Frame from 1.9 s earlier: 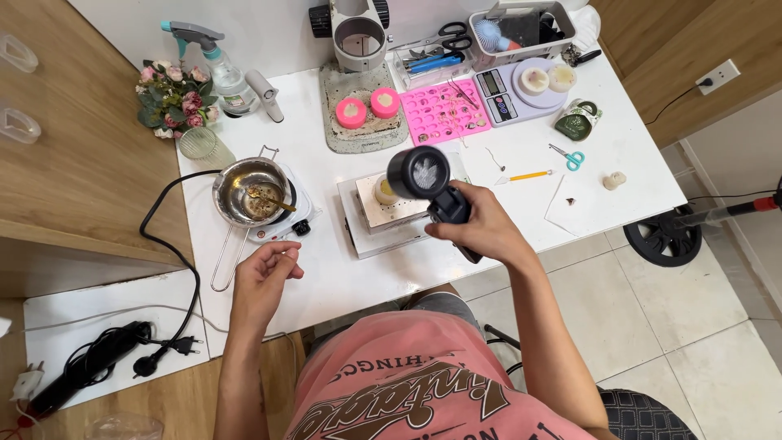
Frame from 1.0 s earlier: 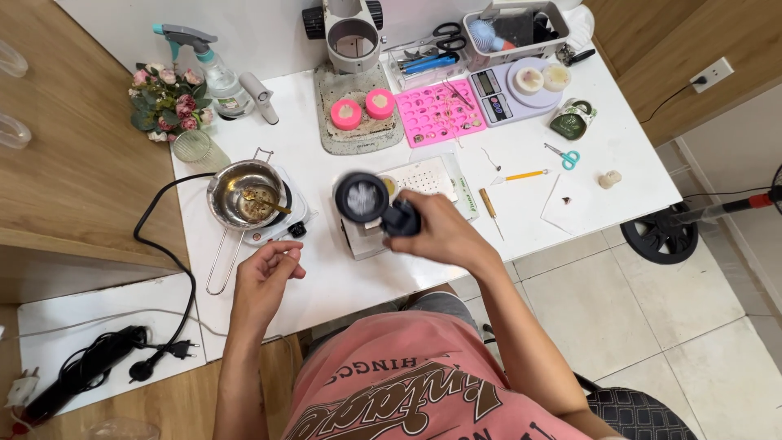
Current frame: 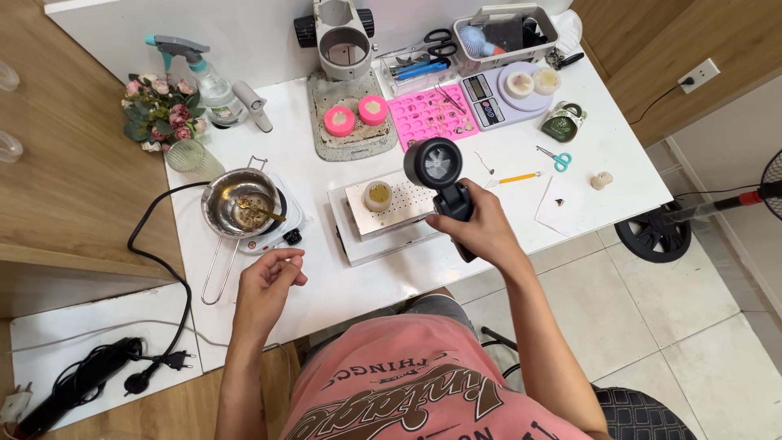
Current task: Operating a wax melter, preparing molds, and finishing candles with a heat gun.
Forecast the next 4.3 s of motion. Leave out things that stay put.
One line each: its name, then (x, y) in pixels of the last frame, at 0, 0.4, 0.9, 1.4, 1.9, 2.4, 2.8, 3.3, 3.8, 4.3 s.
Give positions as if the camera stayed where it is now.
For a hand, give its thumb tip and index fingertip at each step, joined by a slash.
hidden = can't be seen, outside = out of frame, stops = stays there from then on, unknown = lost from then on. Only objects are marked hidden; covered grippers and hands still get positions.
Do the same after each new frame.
black handheld fan: (446, 187) (457, 205) (445, 203) (454, 200) (455, 198) (451, 200) (448, 195) (441, 196) (436, 202) (412, 217)
right hand: (429, 223)/(439, 204) (445, 238)/(449, 213) (437, 234)/(444, 210) (445, 233)/(449, 205) (447, 231)/(453, 200) (443, 233)/(450, 210) (438, 239)/(441, 215) (430, 241)/(434, 217) (429, 245)/(433, 218) (414, 253)/(418, 225)

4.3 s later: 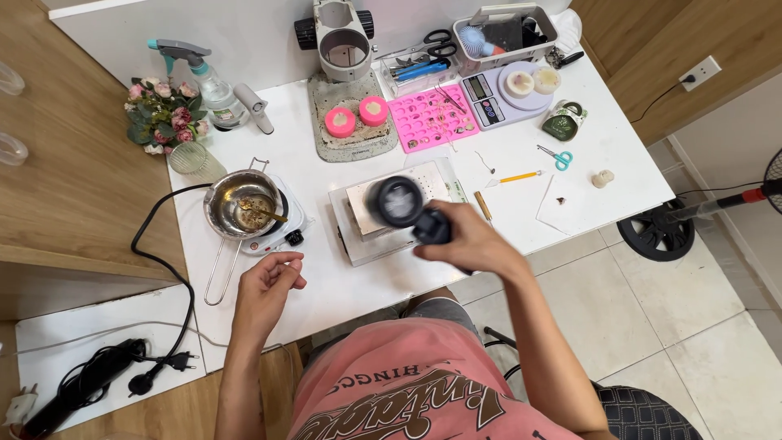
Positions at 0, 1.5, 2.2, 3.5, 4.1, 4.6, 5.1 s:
black handheld fan: (417, 215) (267, 153) (277, 225) (400, 167) (230, 174) (368, 228) (231, 192)
left hand: (297, 263)/(303, 258) (289, 160)/(258, 139) (295, 233)/(278, 208) (406, 191)/(390, 143) (255, 189)/(216, 165) (383, 248)/(360, 209) (253, 196)/(223, 185)
right hand: (418, 251)/(422, 223) (395, 284)/(387, 269) (439, 238)/(439, 221) (404, 230)/(419, 164) (405, 231)/(425, 160) stops

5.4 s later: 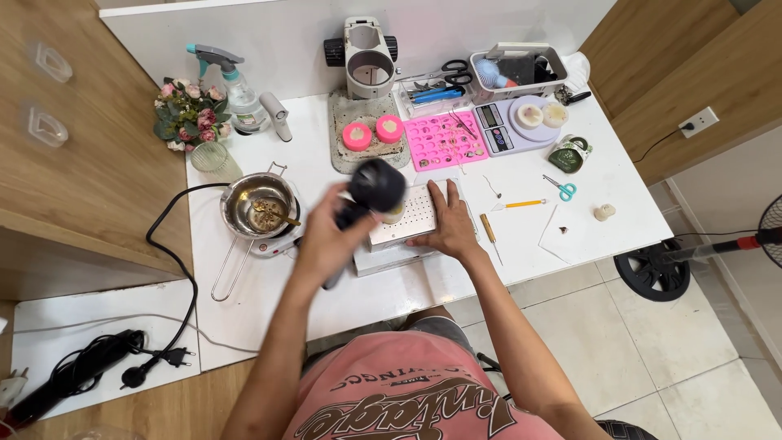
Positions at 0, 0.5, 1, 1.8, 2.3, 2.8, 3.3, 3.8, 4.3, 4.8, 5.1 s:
black handheld fan: (362, 204) (259, 228) (382, 223) (318, 191) (299, 241) (301, 190) (317, 252) (297, 208) (327, 243) (281, 200) (385, 233)
left hand: (375, 214)/(352, 182) (284, 235)/(255, 213) (390, 235)/(374, 206) (336, 198)/(314, 177) (316, 247)/(296, 228) (321, 198)/(301, 177) (332, 259)/(319, 239) (312, 211)/(299, 193) (345, 254)/(331, 230) (299, 204)/(279, 187) (394, 248)/(377, 217)

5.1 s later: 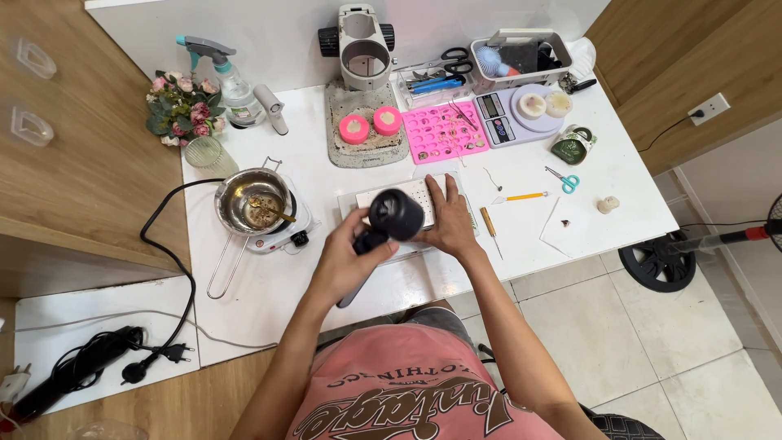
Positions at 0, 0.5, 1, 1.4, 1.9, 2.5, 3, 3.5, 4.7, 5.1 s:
black handheld fan: (382, 229) (237, 230) (408, 212) (324, 242) (311, 181) (310, 227) (373, 178) (314, 223) (252, 204) (364, 189)
left hand: (392, 244)/(375, 212) (259, 235)/(231, 220) (419, 236)/(400, 194) (341, 258)/(317, 224) (332, 193)/(307, 164) (327, 242)/(308, 212) (387, 195)/(367, 159) (332, 242)/(313, 208) (272, 210)/(239, 191) (380, 203)/(356, 167)

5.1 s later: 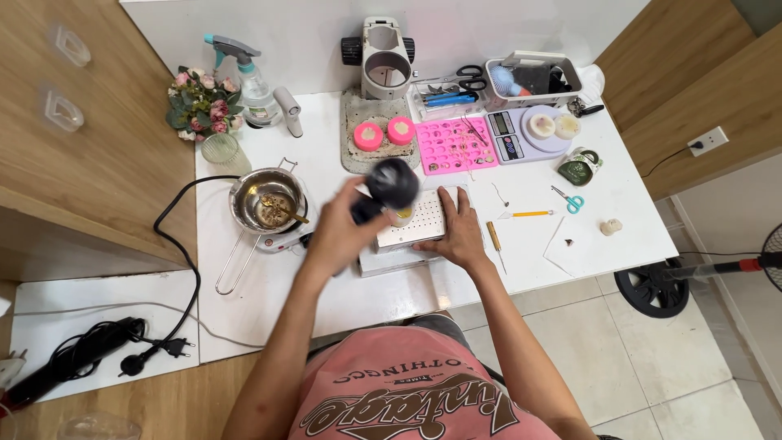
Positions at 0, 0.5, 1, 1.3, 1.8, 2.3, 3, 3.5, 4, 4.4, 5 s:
black handheld fan: (379, 198) (275, 230) (367, 183) (332, 246) (277, 211) (314, 251) (355, 261) (363, 274) (386, 269) (482, 230) (620, 212)
left hand: (394, 213)/(371, 177) (296, 240)/(265, 215) (383, 200)/(360, 163) (349, 263)/(332, 231) (297, 217)/(273, 196) (330, 260)/(313, 238) (370, 274)/(352, 245) (377, 285)/(366, 257) (401, 284)/(386, 254) (501, 251)/(473, 216) (623, 231)/(601, 204)
right hand: (416, 252)/(443, 189) (414, 252)/(442, 189) (414, 253)/(441, 189) (414, 253)/(441, 190) (412, 255)/(441, 192) (412, 255)/(440, 192) (410, 254)/(438, 191) (413, 259)/(438, 194) (415, 256)/(443, 190) (504, 242)/(499, 220) (605, 225)/(608, 211)

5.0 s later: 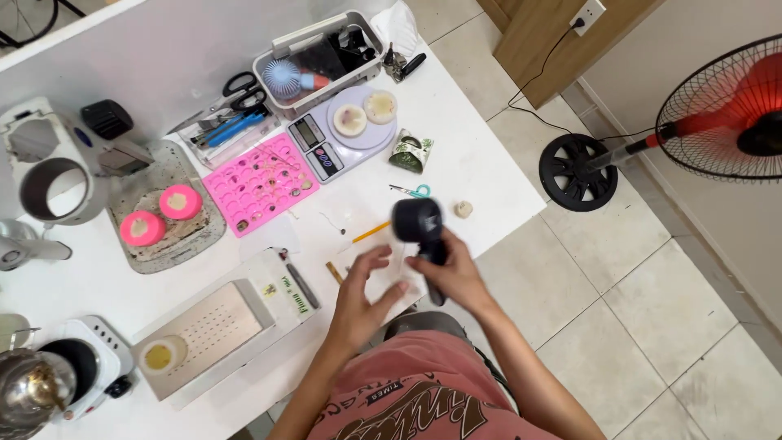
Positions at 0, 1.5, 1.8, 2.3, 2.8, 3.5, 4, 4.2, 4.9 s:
black handheld fan: (424, 238) (350, 245) (252, 309) (265, 303) (224, 332) (243, 319) (226, 316) (222, 349) (257, 321)
small cream candle mold: (463, 209) (219, 304) (218, 309) (227, 303) (225, 304) (222, 305) (224, 302) (222, 304) (228, 307)
left hand: (408, 286)/(389, 247) (233, 306)/(171, 305) (226, 319)/(177, 308) (234, 318)/(189, 305) (238, 323)/(185, 304) (226, 325)/(177, 306) (226, 325)/(181, 304) stops
right hand: (407, 263)/(413, 239) (347, 276)/(348, 247) (257, 340)/(257, 311) (257, 329)/(265, 303) (229, 364)/(235, 335) (232, 345)/(241, 319) (215, 344)/(231, 315) (219, 381)/(226, 343) (242, 348)/(256, 320)

